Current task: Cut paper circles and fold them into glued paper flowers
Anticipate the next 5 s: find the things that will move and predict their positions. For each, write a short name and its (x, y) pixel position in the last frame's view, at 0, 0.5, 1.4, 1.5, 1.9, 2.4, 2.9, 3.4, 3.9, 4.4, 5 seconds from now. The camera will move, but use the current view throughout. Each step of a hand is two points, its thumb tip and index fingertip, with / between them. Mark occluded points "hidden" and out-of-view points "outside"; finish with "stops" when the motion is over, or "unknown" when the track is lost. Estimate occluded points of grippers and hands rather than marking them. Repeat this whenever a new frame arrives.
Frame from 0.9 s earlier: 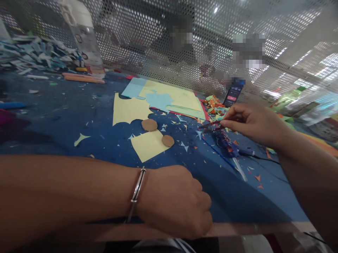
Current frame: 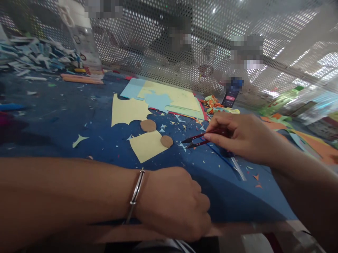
dark red thread snips: (200, 140) (196, 138) (214, 122) (215, 121) (214, 119) (189, 108) (185, 109) (215, 110) (233, 106) (243, 108) (214, 157)
left hand: (196, 223)/(188, 222) (195, 223)/(188, 222) (194, 221)/(186, 220) (193, 220)/(186, 219) (193, 222)/(186, 221) (199, 226)/(185, 221) (197, 226)/(189, 224) (195, 220)/(187, 218) (201, 214)/(193, 211) (201, 175)/(198, 177) (154, 123)/(150, 118)
right hand: (207, 138)/(212, 138) (203, 135)/(207, 137) (221, 120)/(225, 121) (220, 119)/(225, 119) (218, 115)/(224, 116) (192, 105)/(196, 106) (190, 105)/(194, 104) (220, 110)/(224, 111) (242, 103)/(247, 104) (252, 106)/(257, 108) (215, 169)/(211, 160)

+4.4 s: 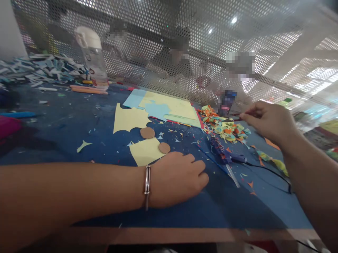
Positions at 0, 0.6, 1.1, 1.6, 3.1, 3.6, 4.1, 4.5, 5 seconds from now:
dark red thread snips: (235, 118) (209, 165) (201, 165) (204, 168) stops
yellow paper with scalloped edges: (129, 119) (129, 119) (129, 119) (135, 121) (188, 122) (192, 120) (193, 117) (172, 98) (183, 105)
larger cardboard circle template: (147, 133) (148, 134) (169, 136) (176, 144) hidden hidden hidden (177, 142) (190, 129)
left hand: (195, 181)/(193, 182) (153, 131)/(150, 126) (170, 129)/(168, 129) (145, 111)/(138, 106) (168, 97)/(167, 104) (190, 134)/(202, 129) (203, 139)/(203, 129) (168, 103)/(168, 110) (179, 120)/(188, 122)
right hand: (242, 117)/(246, 119) (209, 175)/(206, 167) (202, 171)/(198, 162) (193, 152)/(194, 157) (203, 133)/(206, 143) (205, 131)/(207, 139) (207, 128)/(209, 135) (179, 149)/(178, 137) (188, 137)/(195, 124)

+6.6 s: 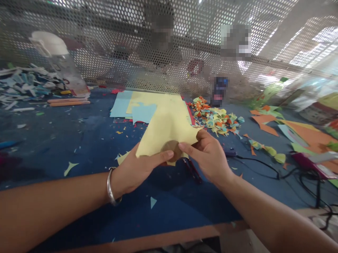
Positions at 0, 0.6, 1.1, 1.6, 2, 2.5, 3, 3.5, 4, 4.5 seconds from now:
dark red thread snips: (192, 170) (187, 160) (190, 155) (185, 146) (180, 141) (181, 141) (181, 140) (183, 141) stops
yellow paper with scalloped edges: (169, 128) (153, 118) (152, 119) (150, 122) (147, 119) (155, 124) (157, 121) (159, 117) (164, 116) hidden
larger cardboard circle template: (172, 150) (160, 136) (161, 137) (163, 136) (161, 131) (168, 140) (168, 139) (168, 138) (168, 138) hidden
left hand: (177, 151)/(173, 139) (166, 135)/(162, 126) (166, 136)/(164, 135) (168, 135)/(165, 129) (164, 133)/(164, 131) (171, 140)/(172, 139) (171, 139)/(169, 129) (172, 138)/(171, 129) (169, 139)/(152, 160) unknown
right hand: (178, 144)/(187, 143) (186, 169)/(190, 164) (188, 153)/(193, 160) (181, 145)/(180, 147) (182, 142)/(182, 153) (182, 144)/(185, 156) (183, 143)/(187, 157) (184, 143)/(189, 158) (184, 144)/(191, 159) (186, 144)/(194, 159)

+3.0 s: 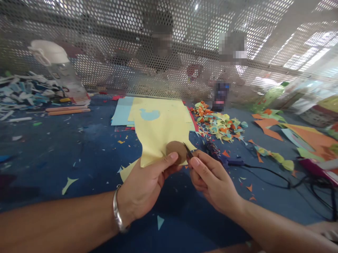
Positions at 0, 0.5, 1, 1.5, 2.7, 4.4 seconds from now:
yellow paper with scalloped edges: (163, 132) (166, 128) (170, 126) hidden (187, 128) hidden
left hand: (179, 153)/(176, 140) (181, 152)/(177, 141) (177, 152)/(158, 175) unknown
right hand: (192, 157)/(196, 171) (193, 157)/(199, 172) (193, 158)/(201, 173) (195, 158)/(204, 173) (195, 158)/(202, 174) (197, 157)/(201, 174)

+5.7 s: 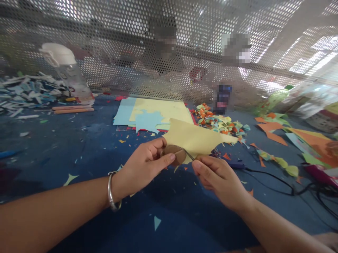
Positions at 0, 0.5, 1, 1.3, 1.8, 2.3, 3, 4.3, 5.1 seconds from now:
dark red thread snips: (193, 158) (192, 158) (192, 159) (192, 160) (192, 159) (192, 161) (192, 163) (191, 170) (190, 169)
yellow paper with scalloped edges: (193, 138) (194, 139) (193, 140) (193, 139) (193, 140) (194, 142) (195, 147) (193, 160) (188, 156)
larger cardboard circle template: (175, 154) (174, 156) (174, 155) (175, 156) (176, 159) (176, 162) (177, 164) (174, 173) (174, 174)
left hand: (180, 155)/(177, 156) (179, 156)/(178, 155) (177, 155)/(172, 145) (179, 155)/(171, 146) (181, 157)/(171, 148) (180, 160)/(173, 149) (180, 163)/(176, 149) (175, 175)/(185, 150) (174, 177)/(182, 140)
right hand: (193, 160)/(201, 177) (193, 163)/(204, 178) (192, 163)/(204, 178) (192, 164)/(204, 179) (193, 164)/(202, 179) (192, 165)/(199, 180) (193, 167)/(206, 182) (190, 175)/(204, 186) (190, 174)/(202, 184)

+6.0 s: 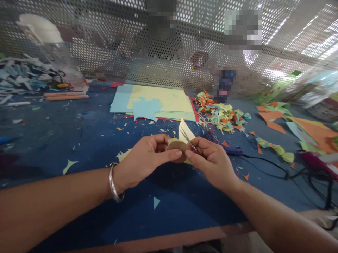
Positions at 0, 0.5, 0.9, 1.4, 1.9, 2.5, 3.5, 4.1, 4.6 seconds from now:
dark red thread snips: (191, 145) (189, 145) (190, 145) (191, 148) (190, 150) (192, 150) (197, 142) (198, 138) (194, 140)
yellow paper with scalloped edges: (186, 134) (181, 141) (183, 142) (184, 138) (184, 139) (186, 141) (190, 156) (182, 144) (168, 123)
larger cardboard circle template: (177, 150) (168, 140) (173, 146) (177, 150) (176, 150) (176, 151) (174, 164) (164, 169) (164, 169)
left hand: (185, 151)/(179, 144) (176, 139)/(173, 142) (179, 145)/(179, 148) (183, 152)/(181, 159) (183, 152)/(180, 159) (184, 155)/(186, 160) (182, 170)/(181, 172) (172, 138)/(173, 138) (157, 125)/(160, 118)
right hand: (184, 152)/(188, 155) (192, 146)/(191, 159) (195, 145)/(194, 163) (195, 148)/(198, 167) (195, 150)/(199, 167) (195, 152)/(203, 168) (198, 143)/(202, 158) (200, 142)/(203, 153) (193, 146)/(202, 156)

